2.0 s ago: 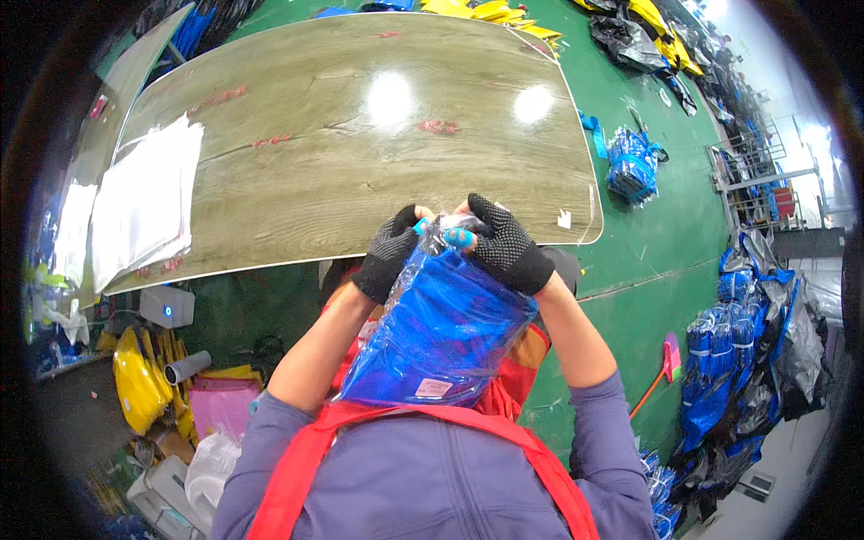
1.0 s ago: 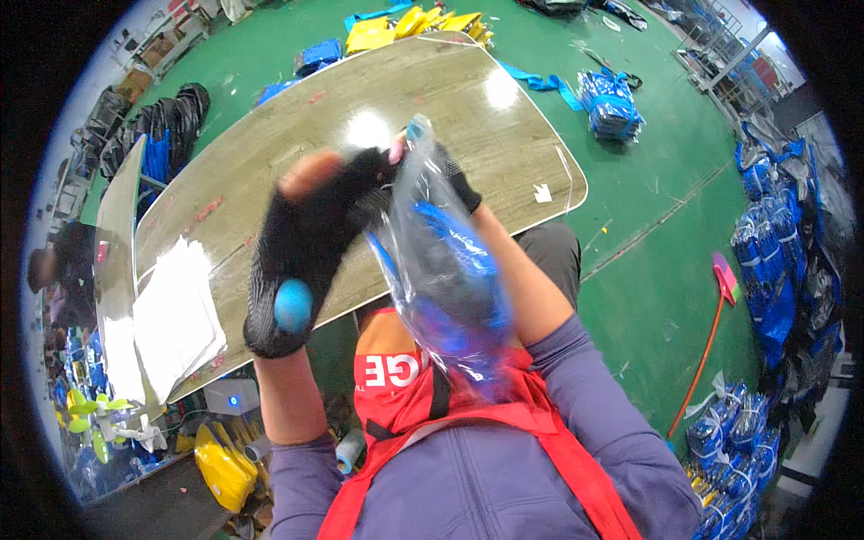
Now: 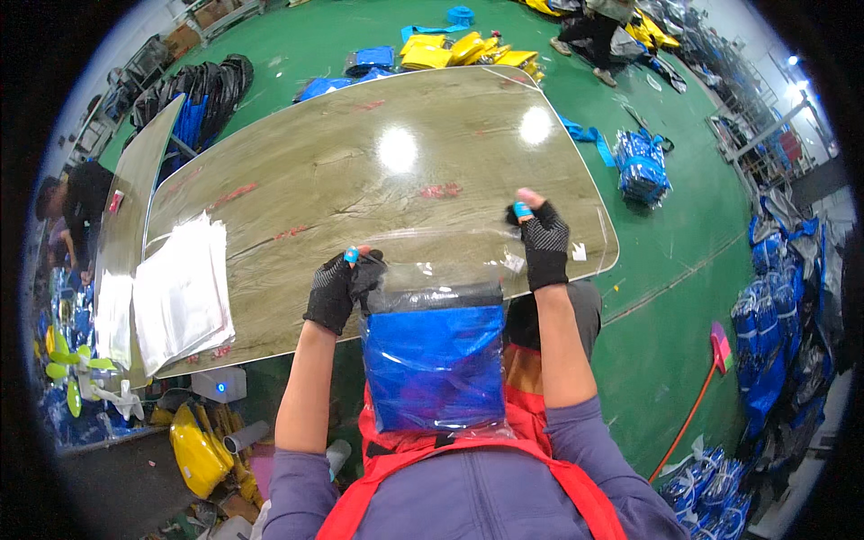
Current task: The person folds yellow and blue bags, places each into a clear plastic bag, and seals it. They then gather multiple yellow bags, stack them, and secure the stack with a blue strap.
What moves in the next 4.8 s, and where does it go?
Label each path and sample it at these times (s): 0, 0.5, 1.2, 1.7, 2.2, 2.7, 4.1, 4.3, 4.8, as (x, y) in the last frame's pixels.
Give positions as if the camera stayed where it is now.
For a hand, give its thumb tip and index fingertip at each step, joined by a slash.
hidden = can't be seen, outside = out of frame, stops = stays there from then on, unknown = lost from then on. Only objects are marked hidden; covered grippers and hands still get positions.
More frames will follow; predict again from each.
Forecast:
blue bag in clear plastic sleeve: (435, 354) (432, 360) (421, 361) (425, 379) (561, 231) (619, 309) hidden hidden hidden
thin clear peel-off strip: hidden (380, 256) (483, 219) hidden hidden hidden hidden hidden hidden
left hand: (357, 251)/(374, 250) (373, 261)/(378, 248) (317, 283)/(335, 281) (382, 308)/(382, 294) (506, 220)/(502, 195) (581, 213)/(577, 200) (590, 130)/(595, 143) (645, 127)/(649, 135) (536, 45)/(530, 57)
right hand: (517, 209)/(514, 196) (394, 253)/(396, 242) (507, 286)/(486, 282) (426, 321)/(432, 290) (635, 258)/(624, 245) (613, 345)/(605, 347) (609, 58)/(607, 65) (574, 22)/(572, 28) (488, 32)/(484, 36)

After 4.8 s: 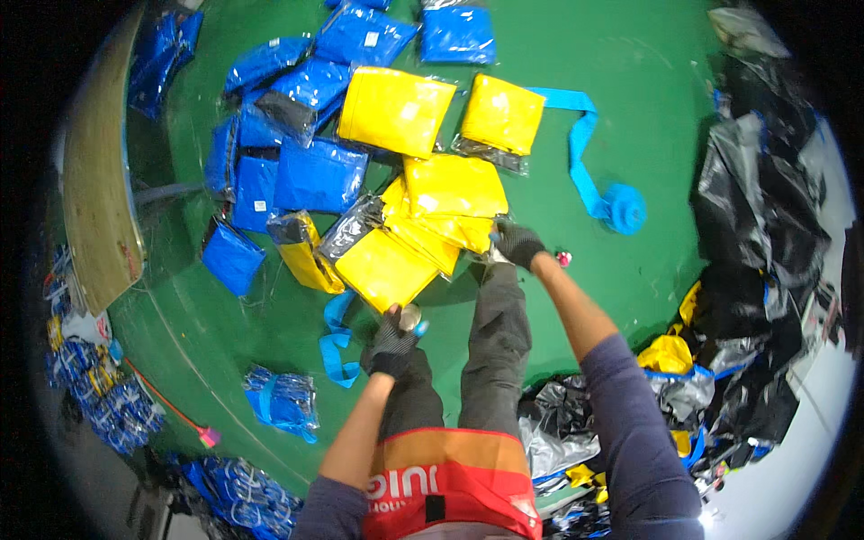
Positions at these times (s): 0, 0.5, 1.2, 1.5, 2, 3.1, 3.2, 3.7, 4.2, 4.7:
stack of packaged yellow bags: (448, 205) (447, 213) (433, 215) (408, 233) (399, 248) (372, 280) (370, 276) (377, 259) (382, 268) (384, 253)
left hand: (418, 325)/(397, 305) (449, 241)/(396, 247) (435, 215)/(383, 230) (383, 238)/(355, 241) (353, 281)/(359, 278) (360, 320)/(344, 320) (361, 319)/(346, 318) (377, 317)/(358, 308) (356, 289)/(334, 290) (354, 260)/(322, 247)
right hand: (491, 238)/(498, 230) (461, 190)/(458, 179) (459, 179)/(448, 189) (444, 201)/(429, 207) (416, 210)/(416, 202) (393, 269)/(401, 243) (395, 269)/(401, 243) (384, 240)/(373, 190) (351, 280)/(337, 256) (435, 263)/(458, 244)

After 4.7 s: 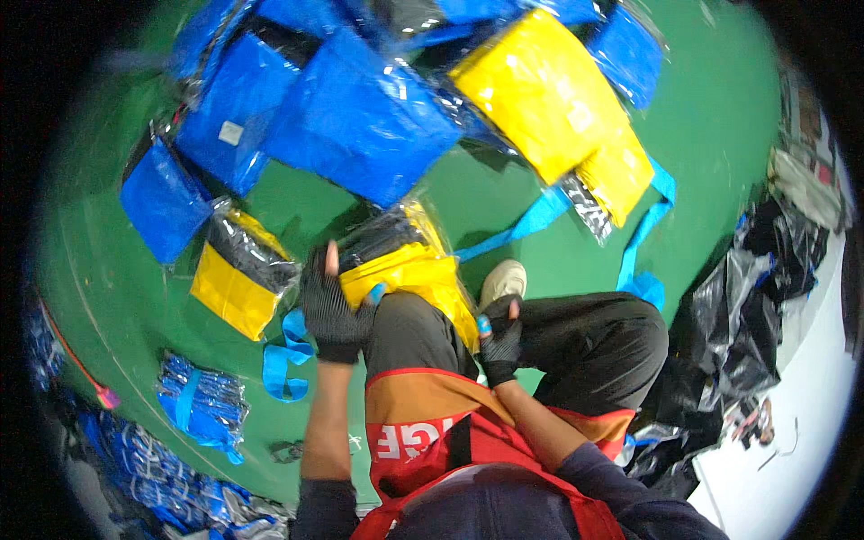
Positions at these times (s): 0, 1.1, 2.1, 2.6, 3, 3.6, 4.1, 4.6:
stack of packaged yellow bags: (405, 274) (398, 275) (391, 267) (391, 267) (391, 267) (391, 267) (380, 272) (387, 299)
packaged yellow bag: (244, 270) (244, 270) (264, 268) (263, 273) (231, 182) (256, 188) (285, 196) (285, 196)
packaged yellow bag: (537, 92) (537, 92) (537, 92) (537, 92) (539, 104) (326, 210) (378, 144) (394, 332)
left hand: (375, 285)/(328, 248) (351, 265)/(327, 235) (239, 270)/(210, 240) (227, 273)/(219, 267) (185, 195)/(166, 187) (209, 234)/(189, 186) (336, 304)/(314, 289) (325, 344)/(334, 321)
right hand: (477, 317)/(510, 299) (455, 321)/(483, 320) (417, 236)/(441, 194) (529, 171)/(557, 181) (523, 170)/(538, 154) (520, 178)/(438, 138) (474, 119)/(441, 101) (436, 316)/(455, 268)

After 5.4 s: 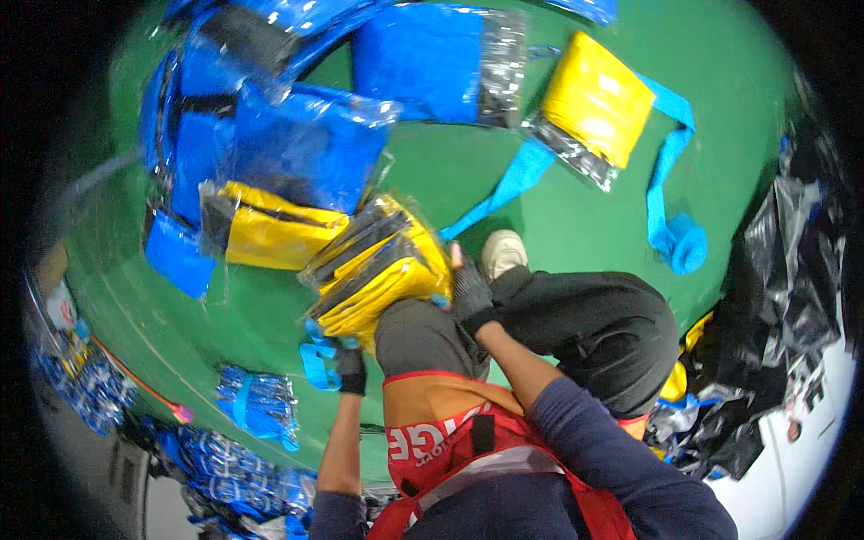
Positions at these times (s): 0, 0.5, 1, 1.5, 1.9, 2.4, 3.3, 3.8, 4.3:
stack of packaged yellow bags: (381, 274) (394, 285) (387, 278) (377, 269) (379, 272) (395, 276) (376, 260) (365, 262) (419, 275)
packaged yellow bag: (387, 297) (378, 310) (373, 302) (362, 293) (365, 295) (375, 295) (381, 281) (368, 282) (392, 289)
left hand: (337, 335)/(327, 329) (313, 241)/(312, 245) (322, 226)/(315, 229) (296, 290)/(327, 277) (306, 283)/(316, 283) (335, 230)/(327, 216) (316, 288)/(309, 275) (292, 278)/(276, 276) (211, 257)/(200, 230)
right hand: (444, 295)/(467, 253) (459, 314)/(455, 307) (454, 303)/(453, 291) (388, 240)/(418, 227) (396, 253)/(422, 224) (451, 301)/(439, 294) (406, 254)/(426, 218) (404, 228)/(408, 213) (317, 165)/(315, 146)

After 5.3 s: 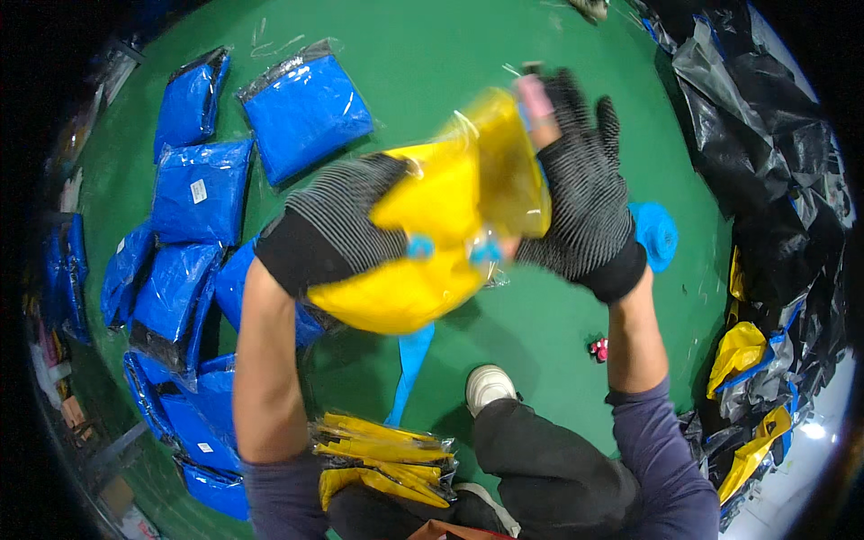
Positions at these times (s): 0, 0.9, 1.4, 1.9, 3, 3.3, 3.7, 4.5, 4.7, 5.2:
stack of packaged yellow bags: (382, 459) (382, 459) (382, 459) (382, 459) (357, 481) (352, 467) (370, 458) (375, 474) (375, 469) (334, 469)
packaged yellow bag: (432, 223) (445, 215) (459, 319) outside (356, 510) (345, 486) (351, 470) (369, 503) (373, 495) (349, 482)
packaged yellow bag: hidden (432, 132) (434, 250) (195, 456) (351, 484) (347, 468) (361, 457) (374, 489) (377, 481) (345, 471)
left hand: (423, 240)/(420, 175) (405, 208)/(386, 203) (409, 311)/(390, 298) outside (347, 496)/(300, 475) (347, 488)/(305, 464) (343, 473)/(315, 451) (298, 449)/(303, 443) (288, 472)/(275, 460) (324, 490)/(330, 483)
right hand: (497, 211)/(535, 93) (511, 182)/(483, 190) (504, 283)/(495, 275) (244, 532)/(237, 495) (382, 488)/(380, 451) (372, 479)/(376, 446) (370, 472)/(380, 440) (462, 469)/(432, 466) (466, 453)/(437, 450) (356, 435)/(365, 403)

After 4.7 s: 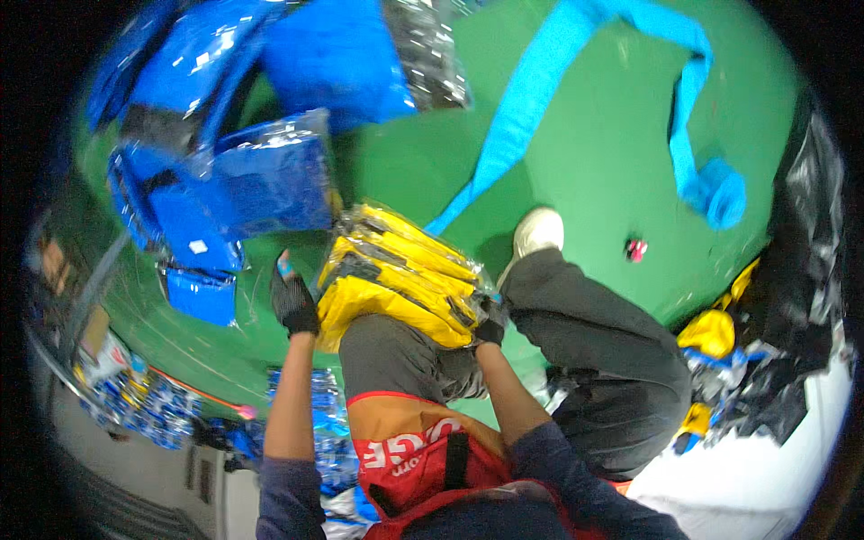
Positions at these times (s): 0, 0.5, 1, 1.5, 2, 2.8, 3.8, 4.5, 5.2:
stack of packaged yellow bags: (398, 281) (356, 278) (352, 301) stops
packaged yellow bag: (389, 310) (371, 295) (370, 308) (370, 308) hidden hidden hidden hidden hidden
packaged yellow bag: (396, 294) (366, 281) (364, 291) (364, 291) hidden hidden hidden hidden hidden
blue strap with roll: (574, 20) (574, 20) (579, 59) (549, 137) (424, 233) (478, 360) (552, 329) (464, 379) (470, 294)
left hand: (295, 274)/(282, 259) (328, 295)/(333, 287) (347, 314)/(349, 307) (343, 415)/(344, 393) (383, 368)/(370, 347) (432, 417)/(428, 414) (407, 389)/(403, 389) (411, 395)/(396, 388) (379, 420)/(381, 400)
right hand: (493, 288)/(466, 275) (401, 242)/(418, 207) (506, 158)/(542, 177) (436, 303)/(434, 254) (409, 367)/(398, 339) (636, 429)/(638, 417) (829, 341)/(831, 305) (588, 275)/(582, 249) (465, 457)/(454, 418)

